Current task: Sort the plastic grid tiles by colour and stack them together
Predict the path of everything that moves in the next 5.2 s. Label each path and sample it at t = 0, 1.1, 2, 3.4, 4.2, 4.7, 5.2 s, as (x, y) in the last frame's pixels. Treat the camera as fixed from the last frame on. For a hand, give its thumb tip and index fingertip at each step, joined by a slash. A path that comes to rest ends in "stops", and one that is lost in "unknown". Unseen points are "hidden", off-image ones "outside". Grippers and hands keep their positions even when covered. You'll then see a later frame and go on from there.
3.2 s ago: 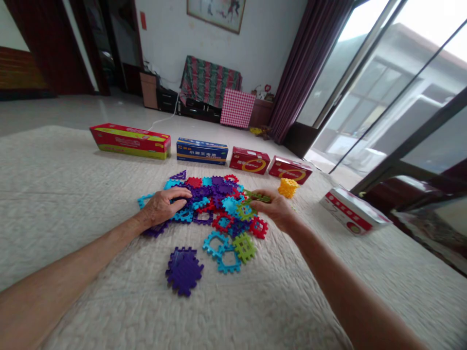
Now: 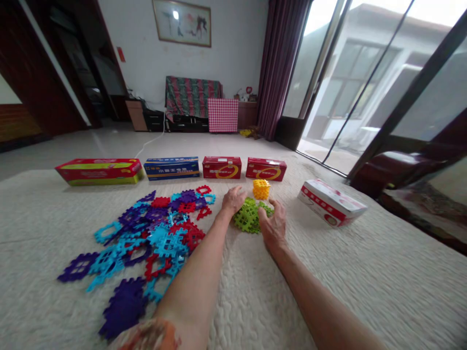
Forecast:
green window grid tile: hidden hidden hidden hidden (247, 213) (249, 204) (284, 204)
left hand: (245, 196)/(246, 192) (243, 204)/(243, 207) (234, 204)/(237, 198) (225, 199)/(226, 195) (221, 203)/(226, 197) (215, 206)/(222, 199) (211, 202)/(213, 195)
right hand: (262, 210)/(267, 201) (257, 214)/(254, 205) (258, 215)/(253, 215) (274, 214)/(268, 201) (241, 220)/(240, 208) (247, 209)/(247, 198) (280, 207)/(282, 200)

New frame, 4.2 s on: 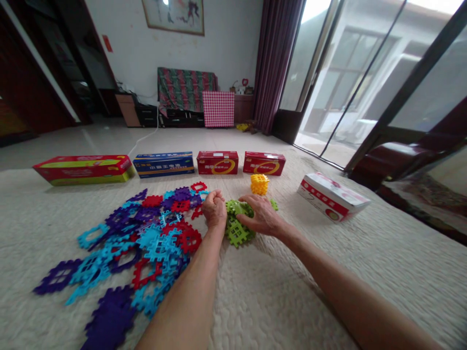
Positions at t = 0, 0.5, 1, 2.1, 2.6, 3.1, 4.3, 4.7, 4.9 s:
green window grid tile: (244, 209) (247, 200) (284, 199) (268, 205) (270, 206) hidden hidden hidden hidden
green grid tile: hidden hidden hidden hidden hidden (255, 208) (271, 203) hidden hidden
left hand: (217, 200)/(222, 192) (211, 202)/(218, 196) (206, 199)/(209, 191) (212, 198)/(216, 192) (214, 199)/(218, 193) (219, 199)/(226, 194) stops
right hand: (238, 217)/(237, 204) (245, 205)/(244, 193) (279, 202)/(281, 194) (263, 209)/(264, 198) (270, 211)/(265, 200) (254, 211)/(249, 202) (277, 209)/(268, 198) (268, 218)/(256, 209) (269, 220)/(256, 213)

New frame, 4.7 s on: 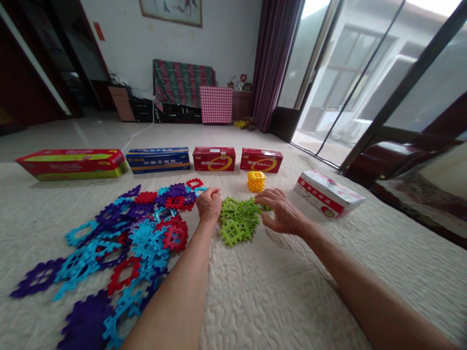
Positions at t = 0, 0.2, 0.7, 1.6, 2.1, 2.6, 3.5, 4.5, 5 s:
green lattice tile: hidden hidden hidden (235, 238) (250, 213) (270, 201) hidden hidden hidden
green four-pane tile: hidden hidden hidden hidden (237, 240) (237, 240) (236, 241) (254, 222) (256, 230)
left hand: (214, 195)/(221, 190) (214, 195)/(220, 190) (211, 194)/(216, 188) (209, 193)/(212, 186) (209, 194)/(212, 187) (209, 194)/(213, 187) (211, 204)/(218, 199) (208, 205)/(215, 201) (209, 205)/(214, 200)
right hand: (265, 215)/(253, 206) (266, 217)/(253, 210) (252, 214)/(240, 212) (238, 253)/(224, 237) (257, 222)/(242, 208) (277, 208)/(265, 194) (245, 252)/(233, 236) (259, 228)/(252, 212) (254, 238)/(250, 217)

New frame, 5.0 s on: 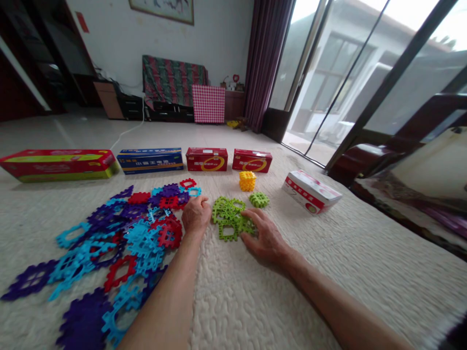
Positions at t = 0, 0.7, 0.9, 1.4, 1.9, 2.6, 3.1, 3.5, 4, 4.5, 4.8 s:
green four-pane tile: (247, 226) (260, 198) (259, 198) hidden hidden hidden hidden hidden hidden hidden hidden
green round-hole tile: hidden hidden hidden hidden hidden (261, 232) (259, 225) (257, 197) stops
right hand: (244, 234)/(241, 215) (264, 203)/(257, 192) (263, 202)/(256, 192) (241, 211)/(235, 206) (233, 213)/(231, 214) (262, 220)/(255, 222) (263, 229)/(250, 217) (262, 201)/(254, 189) (248, 203)/(251, 187) (253, 203)/(254, 188) (253, 203)/(255, 187)

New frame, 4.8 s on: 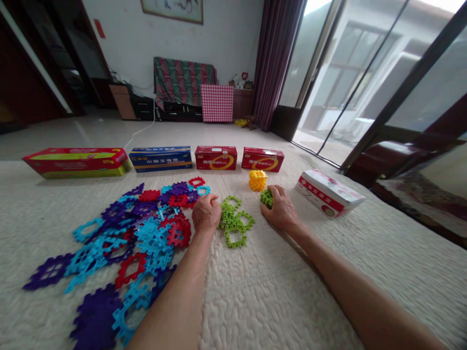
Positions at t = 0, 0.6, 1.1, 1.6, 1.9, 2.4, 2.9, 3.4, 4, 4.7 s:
green open frame tile: (245, 221) (242, 220) (245, 203) (248, 220) (249, 217) (271, 193) (270, 195) (268, 195) hidden hidden
green open frame tile: (232, 202) (232, 202) (232, 202) (232, 202) (232, 202) (232, 202) (232, 202) (232, 202) (232, 202) (247, 193)
left hand: (212, 201)/(218, 197) (212, 201)/(218, 198) (208, 200)/(215, 195) (202, 198)/(206, 191) (203, 199)/(207, 192) (204, 199)/(209, 192) stops
right hand: (264, 203)/(266, 187) (248, 216)/(249, 218) (253, 206)/(253, 206) (254, 230)/(248, 226) (252, 227)/(245, 210) (268, 199)/(271, 184) (265, 200)/(271, 184) (262, 201)/(271, 184) (257, 203)/(254, 187) (246, 200)/(245, 188)

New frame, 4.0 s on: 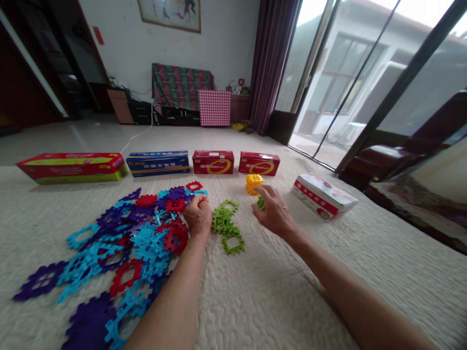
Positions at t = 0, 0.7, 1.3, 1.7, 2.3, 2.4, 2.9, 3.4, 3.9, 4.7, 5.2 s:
green open frame tile: (229, 207) (244, 197) (267, 199) (267, 199) hidden hidden hidden hidden hidden hidden hidden
green square frame tile: hidden hidden hidden (225, 227) (242, 217) (241, 219) (223, 225) (244, 198) (268, 196) (268, 197) hidden
right hand: (254, 206)/(251, 191) (243, 204)/(242, 192) (268, 199)/(268, 187) (235, 221)/(230, 211) (240, 221)/(239, 215) (238, 221)/(237, 215) (222, 234)/(217, 221) (242, 208)/(238, 194) (267, 197)/(264, 184) (228, 229)/(222, 218) (226, 229)/(220, 220)

